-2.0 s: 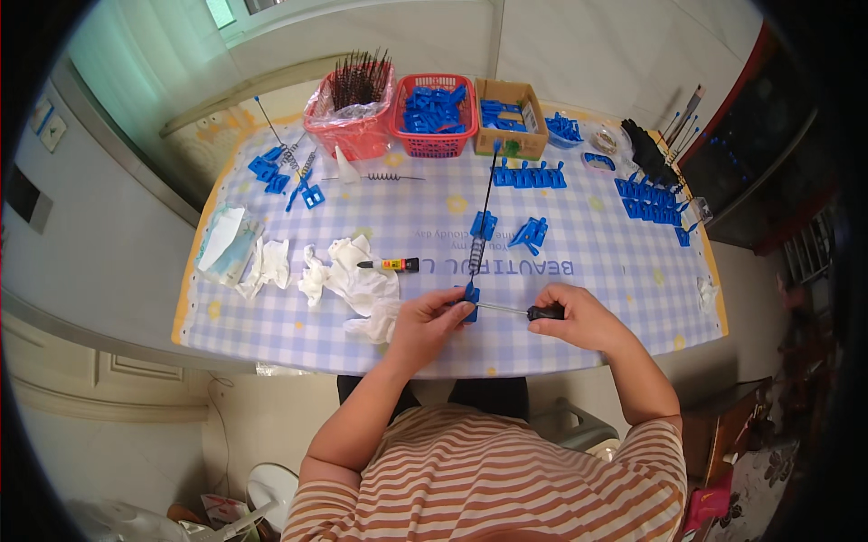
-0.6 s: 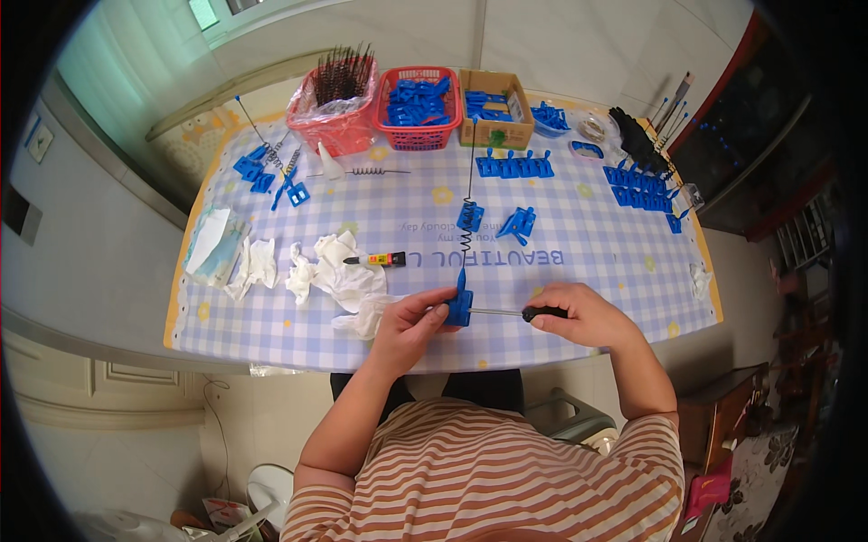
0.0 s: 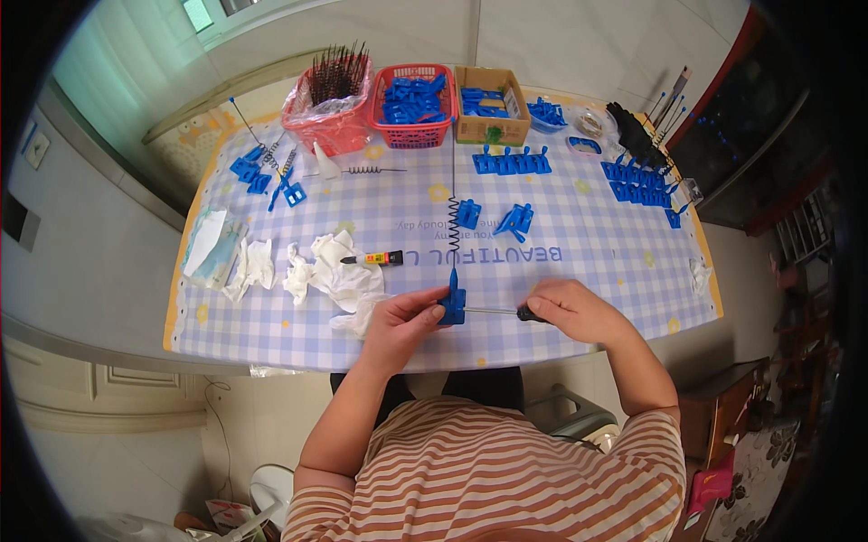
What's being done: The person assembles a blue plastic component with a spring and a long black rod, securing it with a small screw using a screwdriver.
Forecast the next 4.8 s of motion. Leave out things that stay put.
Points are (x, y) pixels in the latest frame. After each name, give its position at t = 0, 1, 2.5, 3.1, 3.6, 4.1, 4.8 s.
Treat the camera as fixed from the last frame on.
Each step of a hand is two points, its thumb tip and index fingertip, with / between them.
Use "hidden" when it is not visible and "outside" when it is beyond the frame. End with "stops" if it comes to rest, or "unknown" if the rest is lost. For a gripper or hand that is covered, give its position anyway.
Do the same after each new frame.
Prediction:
black-handled screwdriver: (523, 313) (525, 320) (521, 309) (518, 309) (524, 305) (525, 295) (519, 293)
left hand: (439, 308)/(445, 285) (444, 315)/(456, 293) (436, 303)/(451, 292) (435, 302)/(451, 289) (438, 290)/(453, 281) (442, 281)/(454, 274) (437, 281)/(449, 273)
right hand: (530, 313)/(527, 307) (529, 325)/(531, 324) (529, 316)/(525, 309) (527, 318)/(521, 305) (531, 317)/(526, 301) (527, 287)/(529, 307) (523, 293)/(531, 304)

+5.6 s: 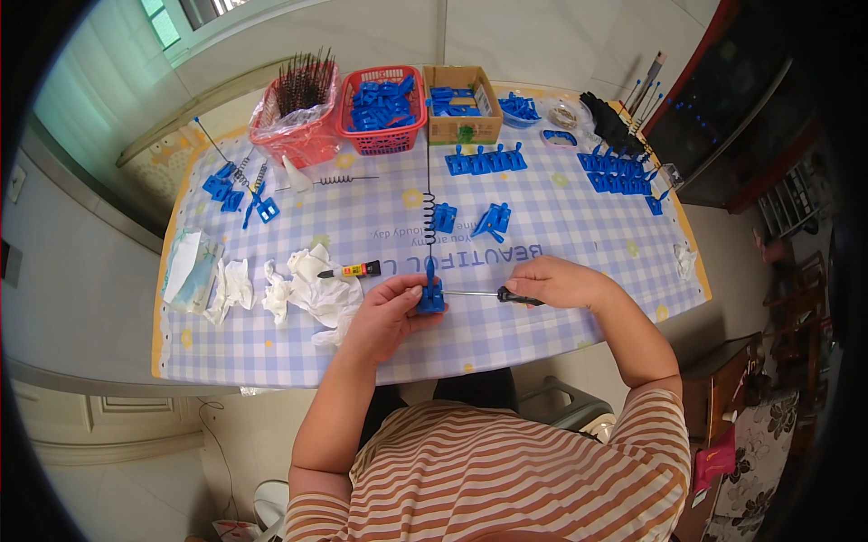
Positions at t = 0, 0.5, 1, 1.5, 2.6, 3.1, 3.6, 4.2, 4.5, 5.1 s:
right hand: (507, 285)/(519, 300) (508, 305)/(509, 297) (508, 295)/(515, 303) (507, 304)/(506, 293) (503, 299)/(509, 302) (501, 305)/(505, 301) (503, 310)/(505, 293) (502, 306)/(496, 296) (503, 313)/(502, 291) (504, 307)/(491, 293)

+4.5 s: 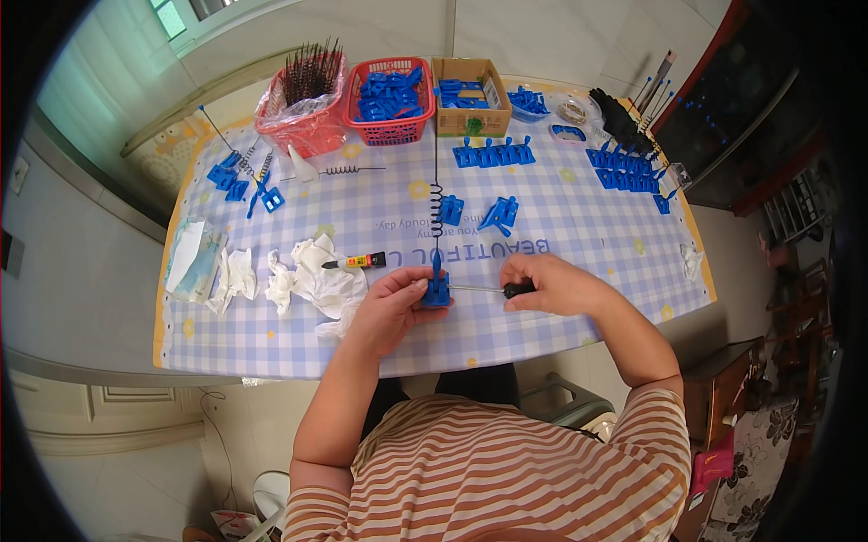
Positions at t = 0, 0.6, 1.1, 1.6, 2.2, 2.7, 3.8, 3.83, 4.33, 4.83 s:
blue plastic clip with black spring rod: (437, 286) (435, 284) (434, 283) (437, 283) (439, 285) (438, 284) (436, 282) (436, 282) (441, 288) (451, 304)
black-handled screwdriver: (509, 290) (506, 288) (525, 269) (532, 261) stops
small metal screw: hidden hidden (444, 277) (448, 281) (447, 281) (452, 284) (453, 283) (453, 283) (465, 267) (454, 297)
right hand: (509, 308)/(508, 285) (510, 301)/(497, 287) (529, 283)/(521, 266) (465, 291)/(463, 281) (454, 289)/(455, 283) (463, 289)/(464, 282) (465, 288)/(465, 281) (465, 288)/(466, 281) (477, 271)/(478, 266) (470, 297)/(466, 290)

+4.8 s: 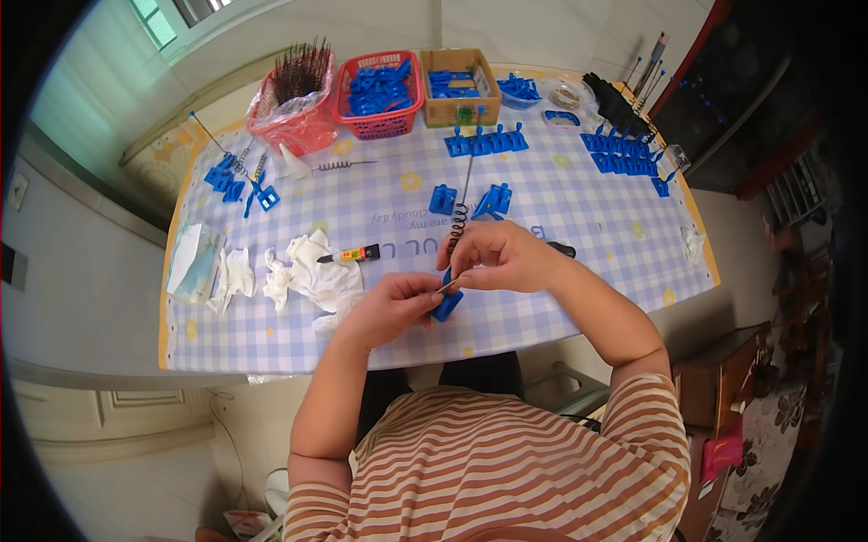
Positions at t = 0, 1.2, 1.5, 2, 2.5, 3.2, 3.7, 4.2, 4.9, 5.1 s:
blue plastic clip with black spring rod: (446, 294) (424, 267) (419, 257) (436, 296) (425, 292) (428, 303) (436, 309) (448, 317) (461, 316) (458, 308)
small metal screw: (446, 286) (425, 277) (412, 273) (415, 287) (453, 291) (444, 303) hidden hidden hidden hidden
left hand: (441, 294)/(455, 287) (429, 281)/(420, 259) (425, 279)/(419, 257) (431, 288)/(435, 272) (415, 298)/(425, 285) (422, 313)/(429, 296) (432, 316)/(439, 301) (440, 322)/(448, 306) (458, 326)/(463, 302) (456, 318)/(460, 297)
right hand: (462, 286)/(458, 279) (441, 284)/(440, 269) (434, 281)/(431, 269) (439, 287)/(433, 276) (469, 293)/(466, 284) (458, 309)/(458, 302) (454, 313)/(458, 299) (468, 323)/(437, 303) (476, 325)/(461, 312) (474, 316)/(459, 303)

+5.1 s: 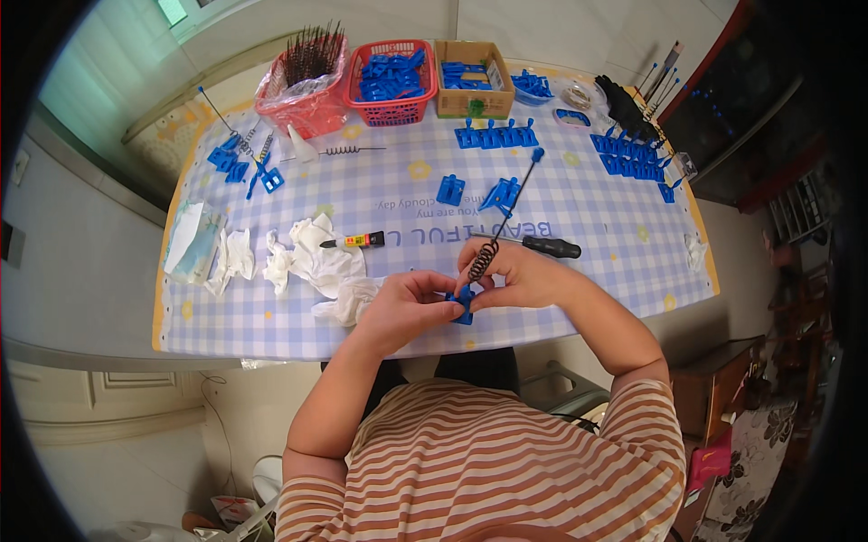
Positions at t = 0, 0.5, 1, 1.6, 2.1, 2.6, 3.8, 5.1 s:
blue plastic clip with black spring rod: (461, 301) (458, 282) (460, 272) (483, 271) (480, 269) (480, 269) (463, 269) (440, 256)
left hand: (459, 310)/(463, 289) (458, 289)/(454, 271) (469, 290)/(454, 260) (396, 294)/(394, 277) (402, 284)/(405, 281) (409, 275)/(405, 274) (454, 285)/(454, 275) (434, 276)/(430, 253)
right hand: (476, 309)/(463, 295) (466, 290)/(468, 280) (468, 273)/(476, 269) (491, 270)/(498, 265) (488, 268)/(496, 263) (489, 267)/(495, 262) (474, 273)/(480, 265) (444, 268)/(454, 261)

